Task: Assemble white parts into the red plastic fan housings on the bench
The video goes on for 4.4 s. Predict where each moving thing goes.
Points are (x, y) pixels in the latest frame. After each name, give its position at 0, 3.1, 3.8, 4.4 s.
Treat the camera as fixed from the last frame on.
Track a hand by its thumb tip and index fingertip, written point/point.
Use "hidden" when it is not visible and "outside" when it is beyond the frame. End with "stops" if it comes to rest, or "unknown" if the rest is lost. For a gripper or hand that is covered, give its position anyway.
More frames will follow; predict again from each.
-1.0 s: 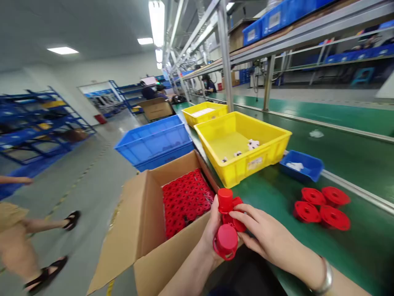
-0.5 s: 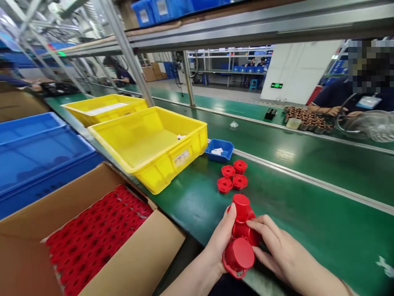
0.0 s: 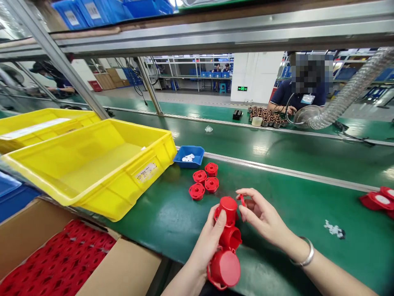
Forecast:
bunch of red plastic fan housings: (227, 242) (230, 201) (228, 202) (232, 199)
small red plastic caps: (243, 201) (267, 191) (257, 196) (266, 191)
left hand: (224, 208)/(227, 206) (235, 222)/(237, 195) (225, 206)/(223, 205) (234, 206)/(235, 186)
right hand: (242, 209)/(236, 197) (262, 186)/(258, 186) (251, 192)/(248, 192) (261, 184)/(257, 186)

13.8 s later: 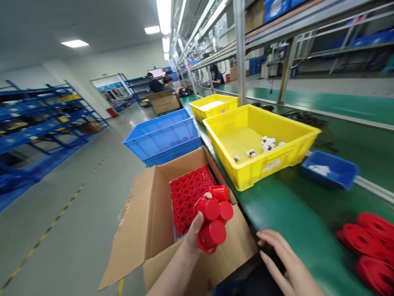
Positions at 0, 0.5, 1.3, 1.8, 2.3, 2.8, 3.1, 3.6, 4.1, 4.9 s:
right hand: (265, 254)/(259, 236) outside unknown

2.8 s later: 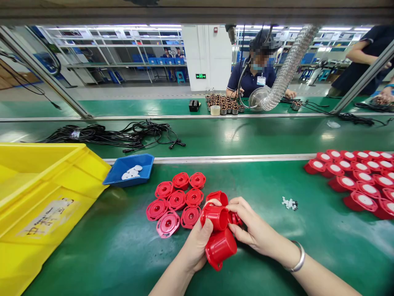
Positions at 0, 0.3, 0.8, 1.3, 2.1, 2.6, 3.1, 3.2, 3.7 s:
bunch of red plastic fan housings: (219, 229) (218, 228) (213, 224) (212, 225) (230, 199) (216, 197) (216, 194) stops
small red plastic caps: (235, 219) (238, 216) (235, 238) (234, 238) (266, 197) (262, 198) (260, 195) (256, 197) (248, 206)
left hand: (209, 217)/(220, 208) (209, 215)/(218, 207) (210, 213)/(213, 205) (215, 213)/(214, 205) (238, 221)/(239, 191) (239, 199)/(231, 178) (201, 201)/(188, 179) (178, 202)/(169, 185) (195, 216)/(192, 192)
right hand: (231, 226)/(223, 212) (233, 218)/(227, 210) (225, 250)/(219, 231) (227, 247)/(224, 233) (257, 196)/(258, 188) (254, 198)/(254, 188) (253, 194)/(251, 187) (250, 195)/(248, 189) (241, 208)/(242, 198)

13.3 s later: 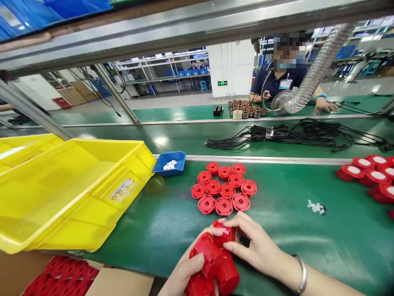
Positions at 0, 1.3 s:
bunch of red plastic fan housings: (213, 260) (201, 252)

